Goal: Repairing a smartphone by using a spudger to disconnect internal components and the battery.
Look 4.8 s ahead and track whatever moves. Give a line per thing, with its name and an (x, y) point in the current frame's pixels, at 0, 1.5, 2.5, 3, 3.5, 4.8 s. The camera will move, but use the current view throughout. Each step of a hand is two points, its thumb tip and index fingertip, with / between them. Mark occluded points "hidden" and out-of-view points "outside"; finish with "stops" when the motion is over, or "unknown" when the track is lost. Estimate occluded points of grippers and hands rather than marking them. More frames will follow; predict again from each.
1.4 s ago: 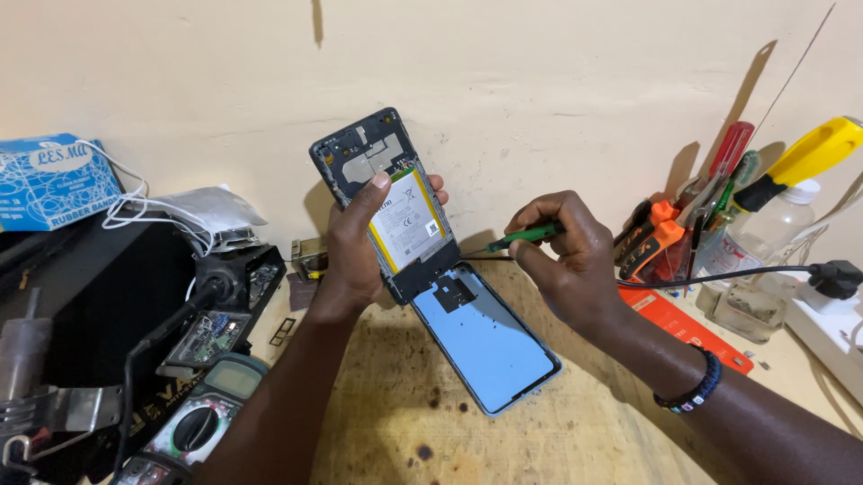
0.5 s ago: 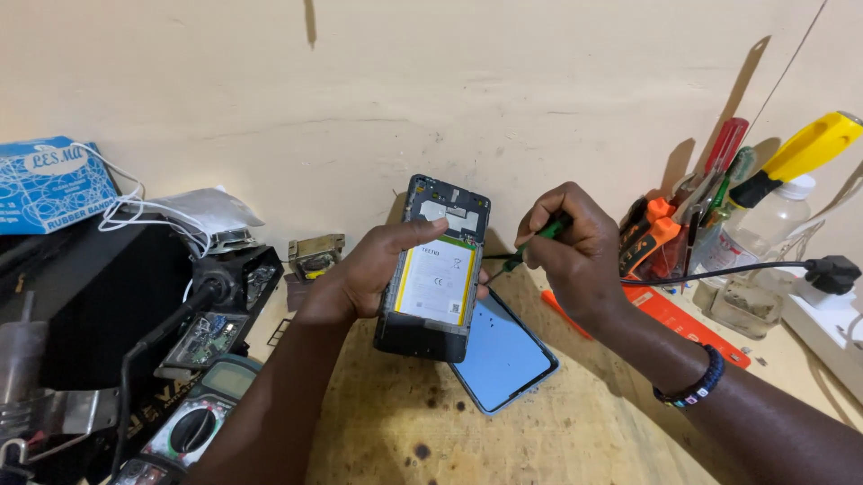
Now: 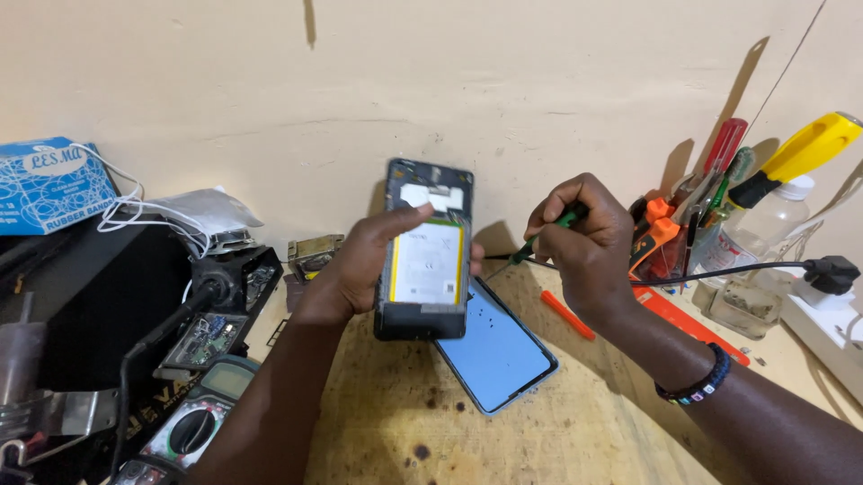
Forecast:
opened smartphone with exposed battery: (425, 251) (381, 206) (382, 206) (381, 205) (430, 265) (404, 222)
small green precision screwdriver: (537, 242) (510, 248) (510, 246) (511, 246) (527, 252) (514, 247)
left hand: (445, 206)/(471, 230) (371, 177)/(418, 169) (375, 181)/(421, 171) (374, 178)/(421, 171) (442, 228)/(483, 230) (401, 184)/(452, 192)
right hand: (537, 238)/(553, 222) (506, 246)/(525, 238) (505, 248)/(524, 238) (508, 247)/(527, 239) (530, 247)/(541, 239) (509, 248)/(530, 235)

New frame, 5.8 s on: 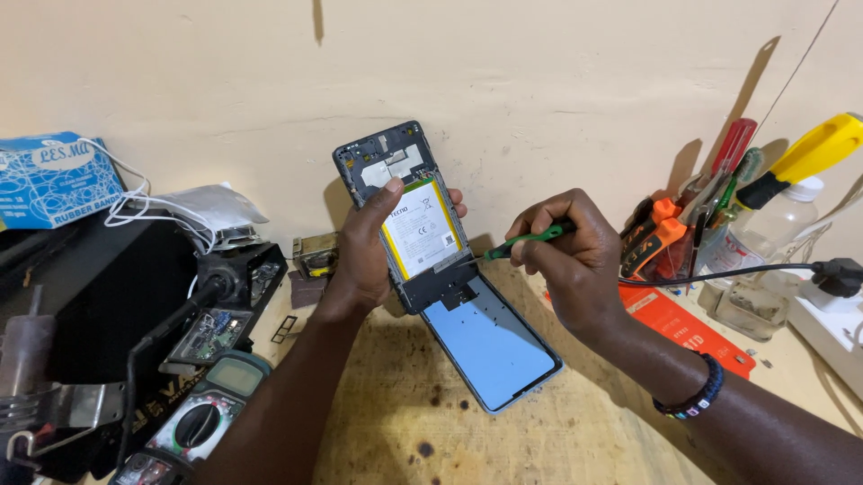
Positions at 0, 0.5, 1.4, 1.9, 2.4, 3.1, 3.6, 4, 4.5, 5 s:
opened smartphone with exposed battery: (406, 217) (403, 214) (392, 210) (385, 206) (380, 205) (379, 205) (381, 204) (382, 206) (392, 215) (444, 270)
small green precision screwdriver: (520, 244) (516, 245) (508, 245) (496, 252) (492, 241) (493, 241) (496, 239) (496, 242) (524, 236) (533, 250)
left hand: (406, 182)/(450, 182) (397, 181)/(446, 179) (386, 180)/(431, 170) (375, 182)/(417, 170) (372, 181)/(413, 171) (372, 185)/(411, 172) (374, 185)/(412, 172) (375, 186)/(415, 174) (393, 177)/(434, 180) (459, 227)/(484, 253)
right hand: (515, 241)/(537, 233) (513, 242)/(535, 235) (510, 244)/(526, 238) (491, 253)/(483, 225) (500, 249)/(486, 199) (497, 246)/(491, 200) (495, 242)/(509, 198) (495, 241)/(502, 207) (524, 239)/(531, 218) (531, 243)/(538, 231)

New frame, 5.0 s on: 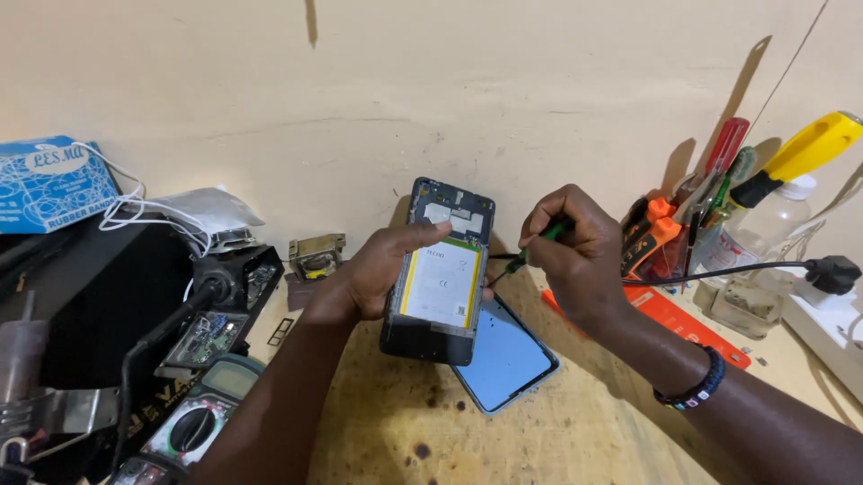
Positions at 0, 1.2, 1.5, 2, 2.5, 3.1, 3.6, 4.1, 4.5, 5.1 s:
opened smartphone with exposed battery: (440, 271) (380, 204) (380, 204) (405, 237) (445, 278) (437, 257) (464, 224) (458, 236) stops
small green precision screwdriver: (529, 251) (500, 256) (500, 256) (519, 262) (531, 256) (541, 231) (534, 265) hidden hidden hidden
left hand: (455, 228)/(480, 254) (368, 173)/(422, 167) (371, 174)/(422, 168) (410, 192)/(451, 203) (466, 237)/(487, 260) (453, 216)/(484, 233) (473, 182)/(511, 186) (455, 190)/(504, 201) (458, 194)/(504, 199) (451, 194)/(503, 203)
right hand: (527, 244)/(533, 232) (495, 256)/(511, 251) (495, 258)/(509, 253) (523, 248)/(534, 249) (535, 245)/(542, 241) (551, 234)/(545, 218) (520, 286)/(517, 269) (518, 290)/(517, 285) (516, 283)/(511, 280) (509, 275)/(507, 270)

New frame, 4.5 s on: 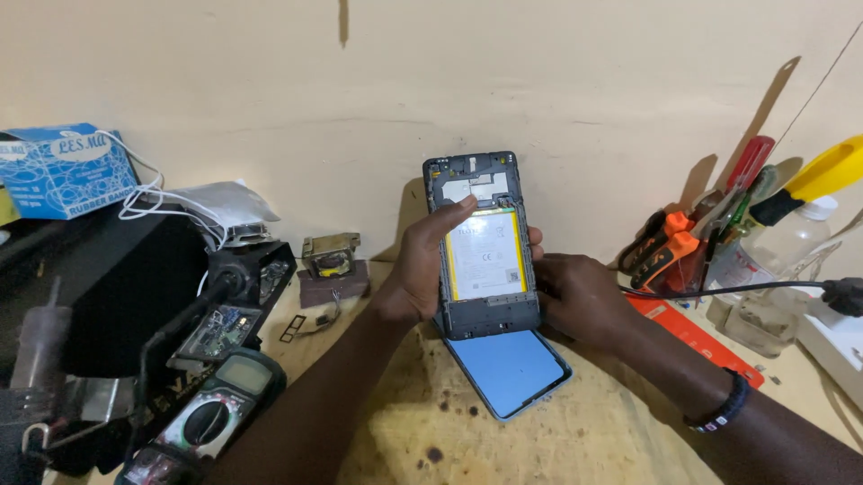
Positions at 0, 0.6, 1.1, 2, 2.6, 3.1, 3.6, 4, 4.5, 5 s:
opened smartphone with exposed battery: (481, 245) (480, 245) (475, 241) (603, 291) (616, 262) (506, 243) (448, 237) (427, 224) stops
thin metal needle: hidden hidden hidden hidden hidden (612, 171) (536, 251) (530, 253) (522, 257) (512, 261)
left hand: (488, 201)/(529, 207) (480, 201)/(528, 211) (477, 195)/(522, 205) (595, 231)/(608, 244) (641, 236)/(668, 253) (517, 221)/(543, 219) (458, 210)/(490, 193) (427, 201)/(469, 185) (434, 201)/(471, 180) (436, 201)/(466, 179)
right hand: (532, 291)/(526, 287) (525, 283)/(522, 277) (527, 279)/(523, 275) (502, 202)/(479, 199) (407, 217)/(411, 219) (637, 184)/(630, 174) (548, 262)/(536, 260) (542, 252)/(543, 245) (538, 256)/(538, 251) (530, 268)/(534, 262)

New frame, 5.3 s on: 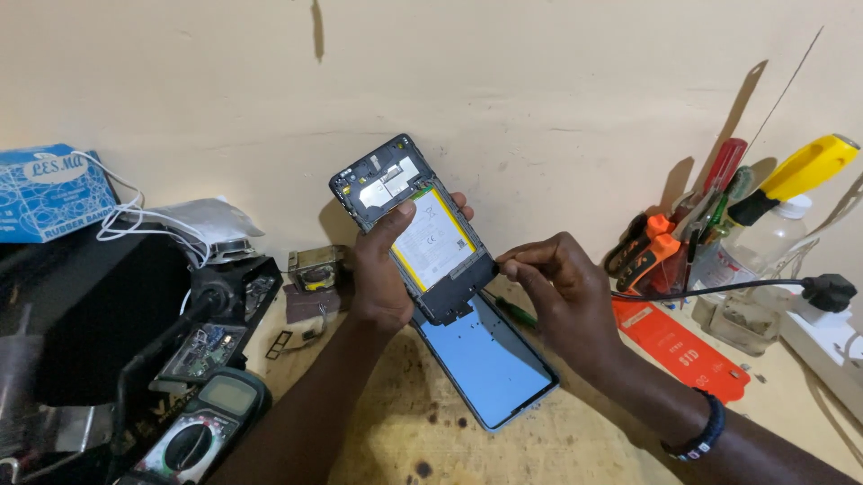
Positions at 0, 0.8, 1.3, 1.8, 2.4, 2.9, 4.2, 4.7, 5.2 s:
thin metal needle: (495, 261) (497, 262) (498, 262) hidden hidden (502, 262) (532, 228) (525, 221) (499, 270)
right hand: (517, 267)/(522, 262) (521, 258)/(532, 253) (515, 266)/(518, 263) (523, 262)/(537, 255) (521, 256)/(533, 253) (520, 264)/(526, 262) (527, 250)/(538, 220) (521, 259)/(513, 237) (537, 238)/(522, 234)

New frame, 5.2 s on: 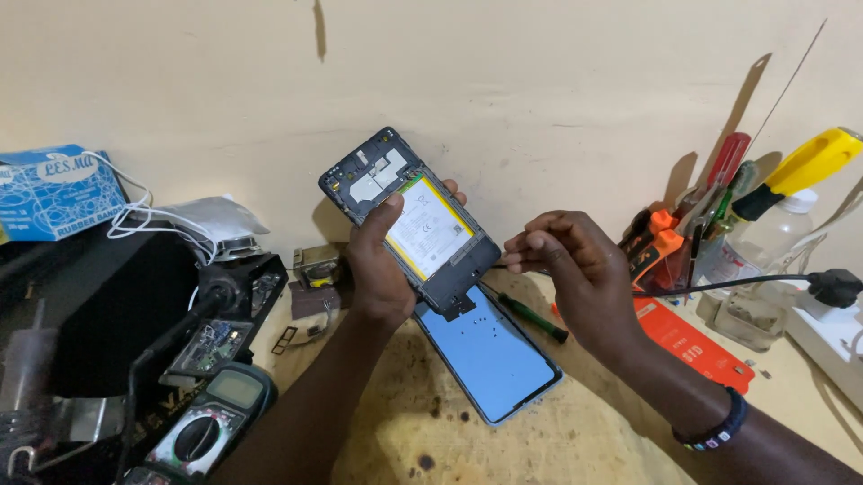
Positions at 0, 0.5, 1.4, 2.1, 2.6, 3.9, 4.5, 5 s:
opened smartphone with exposed battery: (411, 222) (416, 224) (424, 227) (432, 230) (422, 229) (420, 227) (424, 229) (400, 222)
thin metal needle: (500, 265) hidden hidden hidden hidden hidden hidden (518, 227)
left hand: (405, 197)/(440, 171) (411, 199)/(444, 172) (421, 206)/(449, 178) (435, 205)/(463, 178) (423, 207)/(443, 180) (408, 201)/(443, 176) (413, 202)/(447, 181) (383, 192)/(417, 168)
right hand: (538, 234)/(524, 230) (528, 243)/(531, 238) (526, 249)/(531, 247) (526, 243)/(537, 243) (521, 251)/(531, 247) (525, 247)/(534, 242) (527, 234)/(534, 233) (507, 276)/(499, 245)

